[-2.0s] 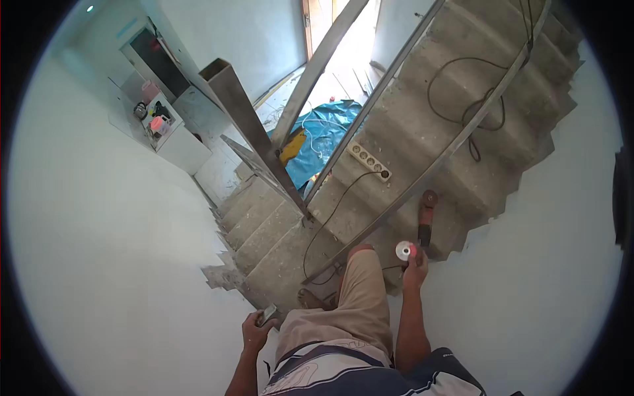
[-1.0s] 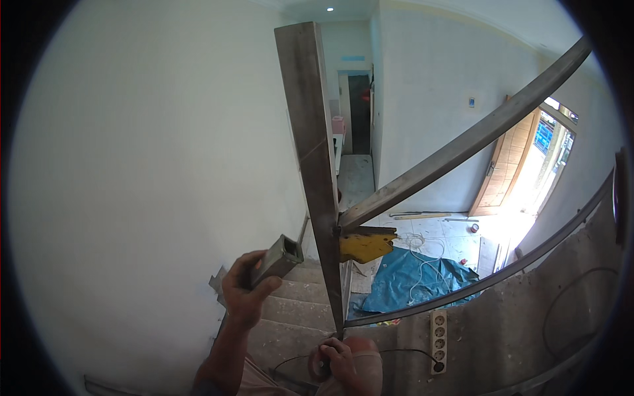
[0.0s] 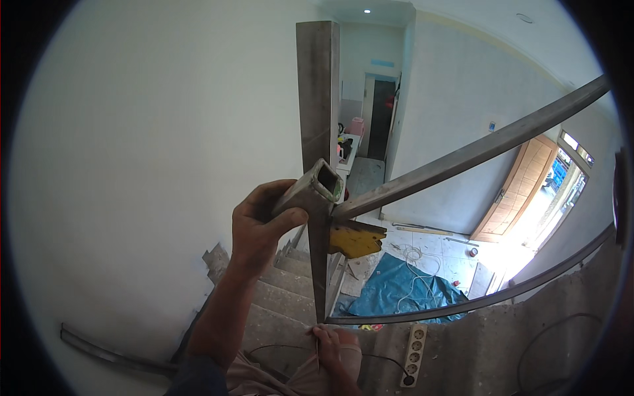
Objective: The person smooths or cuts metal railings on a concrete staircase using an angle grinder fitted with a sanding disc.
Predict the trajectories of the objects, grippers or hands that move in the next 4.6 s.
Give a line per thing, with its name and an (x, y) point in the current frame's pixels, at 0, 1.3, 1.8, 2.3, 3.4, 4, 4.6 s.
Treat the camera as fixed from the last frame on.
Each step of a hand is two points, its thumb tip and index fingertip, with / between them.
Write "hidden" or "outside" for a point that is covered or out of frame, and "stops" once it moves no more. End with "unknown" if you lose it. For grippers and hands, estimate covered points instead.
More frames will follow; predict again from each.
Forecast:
short square metal tube: (309, 194) (338, 148) (343, 149) (340, 147) stops
loose abrasive disc with red label: (318, 349) (374, 241) (379, 238) (370, 234) (361, 232) stops
left hand: (302, 215)/(293, 183) (314, 175)/(309, 155) (321, 178)/(314, 160) (319, 179)/(312, 160) (323, 176)/(316, 137) (331, 178)/(327, 131) (331, 177)/(326, 132)
right hand: (316, 330)/(309, 334) (337, 149)/(359, 142) (338, 144)/(363, 133) (331, 144)/(360, 131) (325, 146)/(358, 129) (331, 146)/(362, 131) (331, 145)/(361, 131)

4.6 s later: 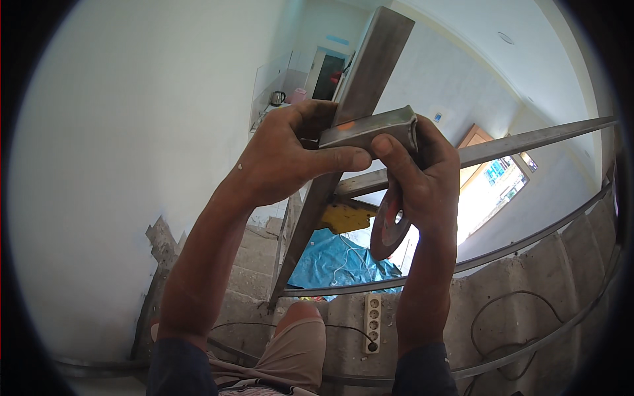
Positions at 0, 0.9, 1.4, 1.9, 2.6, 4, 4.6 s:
short square metal tube: (369, 134) (368, 133) (367, 133) (369, 133) (367, 132) (336, 115) (340, 116)
loose abrasive disc with red label: (391, 217) (393, 217) (392, 216) (394, 216) (391, 216) (308, 255) (373, 182)
left hand: (368, 167)/(339, 115) (371, 164)/(342, 119) (369, 161)/(332, 122) (365, 159)/(326, 135) (363, 162)/(331, 105) (344, 139)/(326, 104) (339, 136)/(329, 106)
right hand: (379, 140)/(386, 125) (379, 138)/(386, 123) (380, 139)/(385, 123) (380, 138)/(386, 122) (380, 138)/(384, 122) (313, 266)/(315, 255) (362, 185)/(388, 180)

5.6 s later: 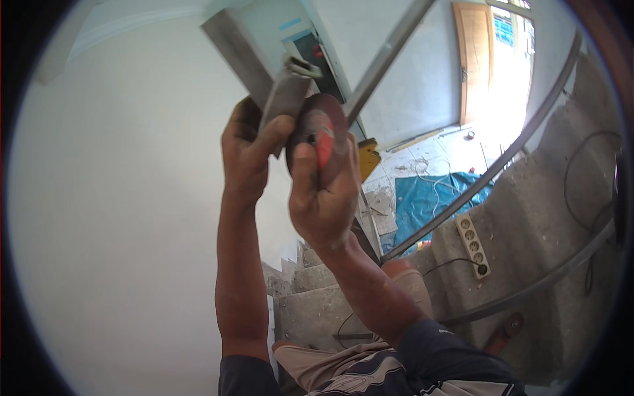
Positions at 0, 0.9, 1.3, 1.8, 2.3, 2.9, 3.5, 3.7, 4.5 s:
short square metal tube: (287, 101) (299, 94) (298, 94) (299, 93) (300, 94) (280, 97) (273, 99) stops
loose abrasive disc with red label: (316, 139) (317, 150) (322, 143) (319, 147) (317, 151) (302, 163) (307, 155) (313, 130) (315, 141)
left hand: (287, 118)/(274, 96) (303, 119)/(281, 94) (301, 119)/(281, 94) (301, 119)/(280, 94) (301, 120)/(281, 96) (278, 113)/(272, 102) (275, 113)/(268, 101) (277, 114)/(270, 103) (272, 116)/(264, 101)
right hand: (302, 146)/(325, 110) (308, 155)/(327, 123) (312, 148)/(330, 117) (308, 153)/(324, 123) (307, 157)/(323, 123) (299, 168)/(314, 130) (299, 164)/(315, 125) (301, 144)/(317, 117) (304, 155)/(312, 124)

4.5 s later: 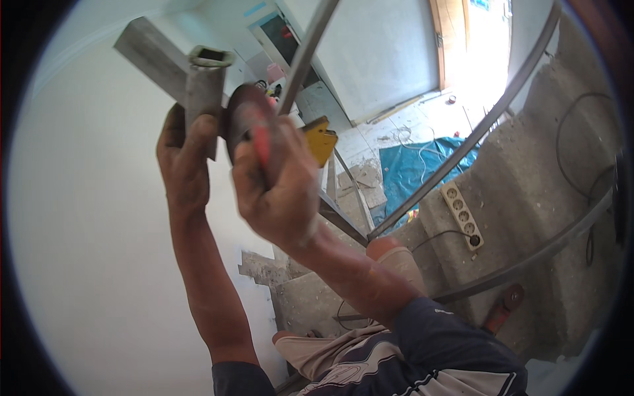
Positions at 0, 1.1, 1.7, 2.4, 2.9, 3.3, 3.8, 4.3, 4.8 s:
short square metal tube: (205, 95) (220, 93) (223, 91) (221, 97) (324, 226) (381, 261) (524, 201) (543, 182) (543, 182)
loose abrasive disc with red label: (253, 134) (269, 116) (265, 135) (371, 213) (402, 232) (402, 228) (536, 176) (544, 161) (544, 161)
left hand: (206, 115)/(204, 98) (229, 114)/(218, 88) (230, 114)/(220, 89) (214, 125)/(202, 122) (316, 240)/(307, 226) (380, 258)/(383, 253) (375, 267)/(375, 264) (362, 266)/(362, 262) (338, 262)/(338, 259)
right hand: (242, 151)/(247, 115) (253, 128)/(265, 93) (249, 150)/(259, 113) (369, 220)/(368, 206) (409, 233)/(397, 222) (406, 230)/(405, 224) (537, 172)/(550, 165) (551, 189)/(564, 181) (542, 226)/(554, 219)

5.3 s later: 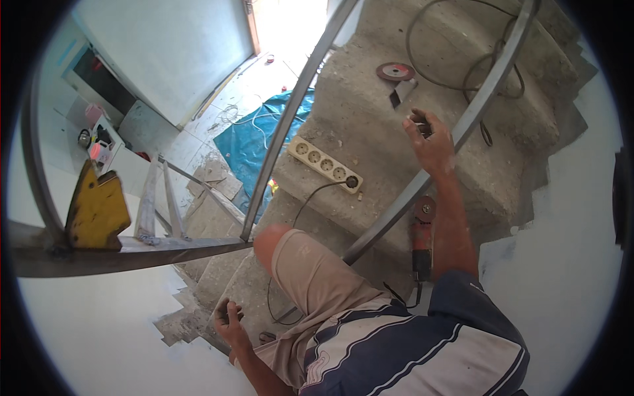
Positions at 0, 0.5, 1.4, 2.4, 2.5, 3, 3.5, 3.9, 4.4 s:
orange angle grinder: (423, 238) (423, 238) (414, 313) (210, 386) (210, 393) (243, 363) (239, 344) (235, 352) (171, 351)
left hand: (229, 304)/(227, 300) (200, 308)/(197, 302) outside/(235, 376) outside outside outside/(279, 390) (269, 386)/(280, 379) (259, 392)/(252, 381) outside/(178, 380)
right hand: (408, 122)/(416, 112) (427, 227)/(447, 226) (383, 321)/(429, 304) outside/(198, 384) outside/(195, 381) (277, 356)/(230, 354) (267, 324)/(229, 334) (219, 353)/(225, 335) (155, 390)/(145, 349)

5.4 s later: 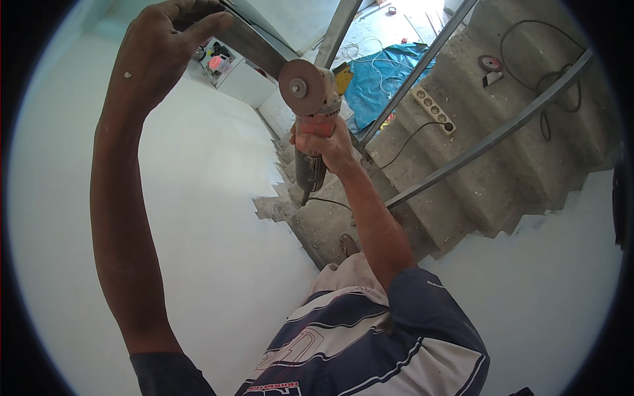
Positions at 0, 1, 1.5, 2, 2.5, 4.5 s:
orange angle grinder: (314, 124) (311, 124) (314, 127) (333, 130) (323, 131) (319, 132)
right hand: (299, 141)/(301, 121) (295, 139)/(297, 119) (299, 142)/(302, 119) (319, 144)/(320, 123) (307, 146)/(311, 126) (302, 147)/(310, 125)

